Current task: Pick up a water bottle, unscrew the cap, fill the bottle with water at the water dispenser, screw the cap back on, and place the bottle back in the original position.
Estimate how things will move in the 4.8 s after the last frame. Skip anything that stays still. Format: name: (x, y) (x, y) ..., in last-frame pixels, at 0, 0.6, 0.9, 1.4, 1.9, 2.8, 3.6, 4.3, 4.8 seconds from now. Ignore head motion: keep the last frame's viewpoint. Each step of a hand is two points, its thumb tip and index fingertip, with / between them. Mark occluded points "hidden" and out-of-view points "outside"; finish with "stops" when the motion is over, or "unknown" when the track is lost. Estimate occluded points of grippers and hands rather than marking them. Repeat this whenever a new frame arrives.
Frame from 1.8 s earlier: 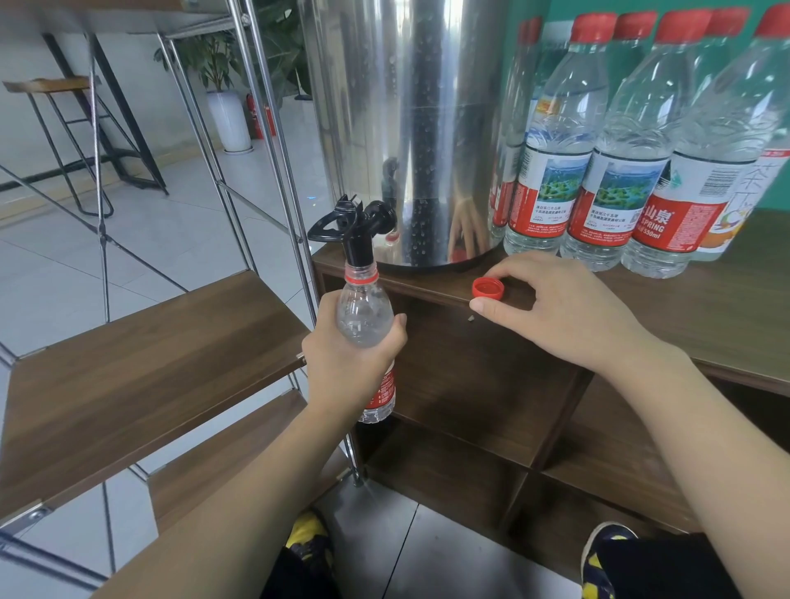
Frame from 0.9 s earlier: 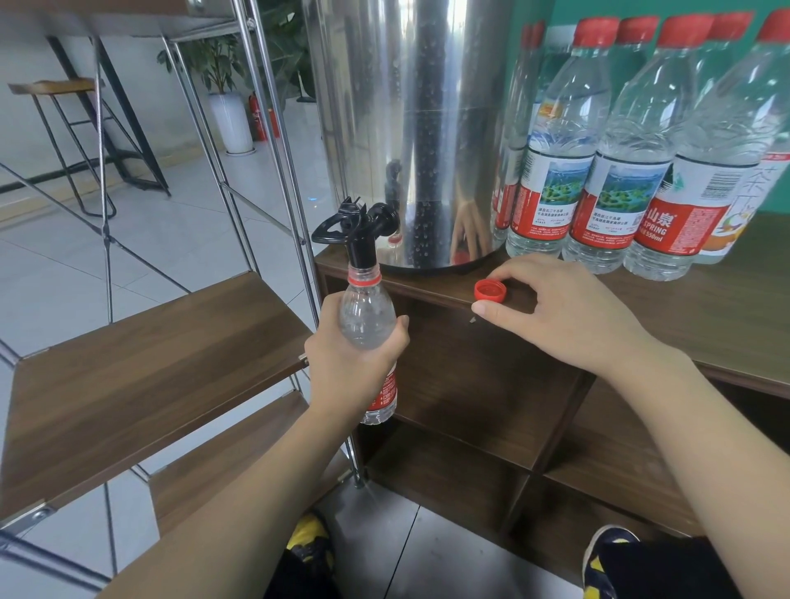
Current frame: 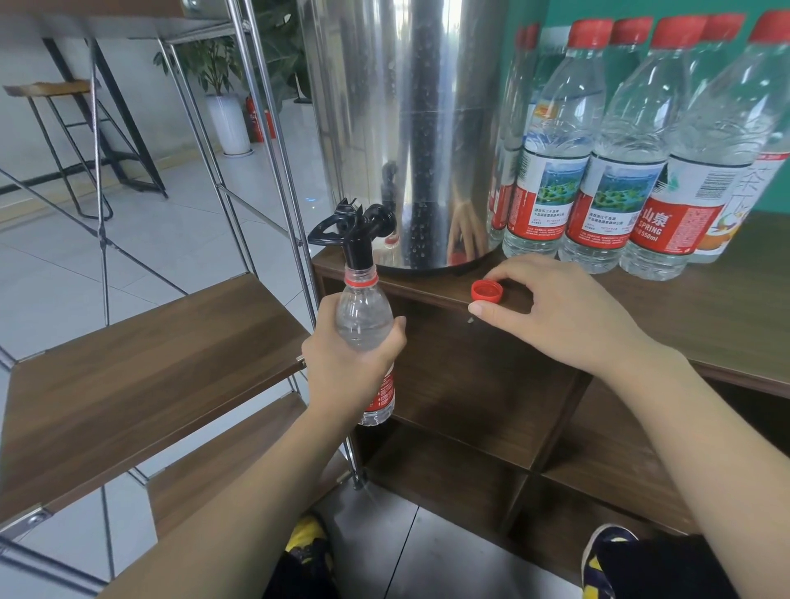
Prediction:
clear water bottle with red label: (368, 350) (368, 349) (368, 348) (369, 348) (369, 346) (368, 348) (369, 347) (367, 358) (392, 389)
red bottle cap: (486, 291) (486, 291) (486, 291) (486, 291) (486, 291) (486, 291) (486, 291) (470, 288) (425, 303)
black dispenser tap lever: (327, 230) (327, 230) (327, 230) (327, 230) (334, 229) (334, 209) (344, 179) stops
left hand: (400, 317)/(360, 295) (401, 317)/(361, 295) (402, 317)/(365, 296) (405, 316)/(365, 294) (405, 316)/(364, 291) (403, 317)/(362, 293) (402, 318)/(362, 293) (401, 327)/(364, 307) (441, 367)/(402, 331)
right hand: (476, 302)/(482, 283) (474, 302)/(482, 280) (474, 281)/(481, 253) (350, 251)/(360, 210) (336, 241)/(337, 218) (328, 203)/(351, 202) (416, 173)/(415, 188) (448, 303)/(459, 272) (415, 329)/(411, 279)

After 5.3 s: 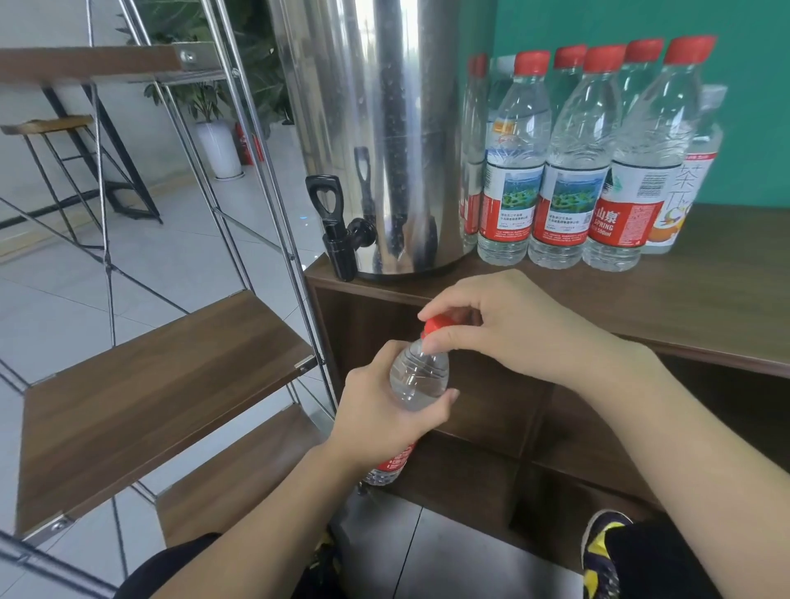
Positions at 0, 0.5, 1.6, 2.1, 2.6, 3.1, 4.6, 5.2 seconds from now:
clear water bottle with red label: (407, 405) (407, 412) (600, 260) (735, 203) (739, 200) (724, 177) (695, 191) (695, 191)
red bottle cap: (438, 327) (446, 340) (640, 104) (788, 59) outside (785, 48) (776, 46) (776, 46)
clear water bottle with red label: hidden hidden outside outside outside outside outside (733, 292)
left hand: (455, 391)/(427, 352) (456, 401)/(431, 361) (720, 212)/(628, 180) outside (693, 257)/(656, 229) (632, 289)/(600, 289) (709, 287)/(691, 270) (701, 329)/(686, 262)
right hand: (421, 341)/(416, 319) (449, 353)/(432, 331) (693, 313)/(692, 298) (771, 322)/(763, 305) (735, 311)/(751, 267) (676, 267)/(686, 248) outside outside

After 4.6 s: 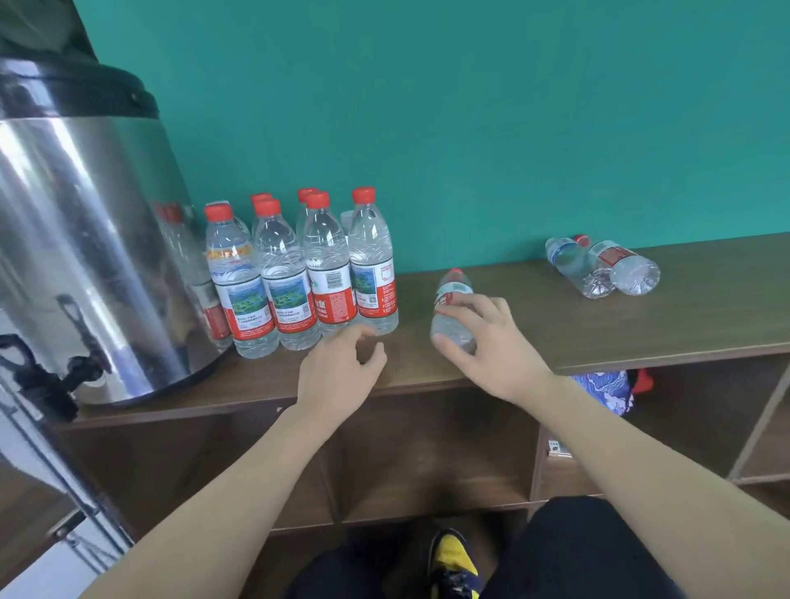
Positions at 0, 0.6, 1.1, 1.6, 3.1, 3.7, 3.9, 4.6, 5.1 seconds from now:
clear water bottle with red label: (453, 311) (373, 346) (204, 429) (89, 506) (90, 510) (70, 497) (70, 496) (90, 483) (95, 480)
red bottle cap: (454, 275) (437, 321) hidden hidden hidden hidden hidden (209, 397) (213, 388)
black dispenser tap lever: (15, 354) (15, 354) (15, 354) (15, 354) (15, 354) (15, 357) (25, 394) stops
left hand: (380, 342)/(373, 331) (364, 375)/(350, 332) (261, 429)/(230, 374) (166, 477)/(162, 443) (147, 465)/(97, 464) (136, 447)/(85, 440) (137, 448)/(85, 437) (146, 443)/(98, 435) (144, 441)/(96, 434)
right hand: (439, 337)/(441, 313) (433, 296)/(439, 319) (253, 347)/(275, 379) (149, 399)/(164, 413) (114, 397)/(132, 355) outside outside/(2, 393) (191, 384)/(207, 362) (196, 401)/(217, 385)

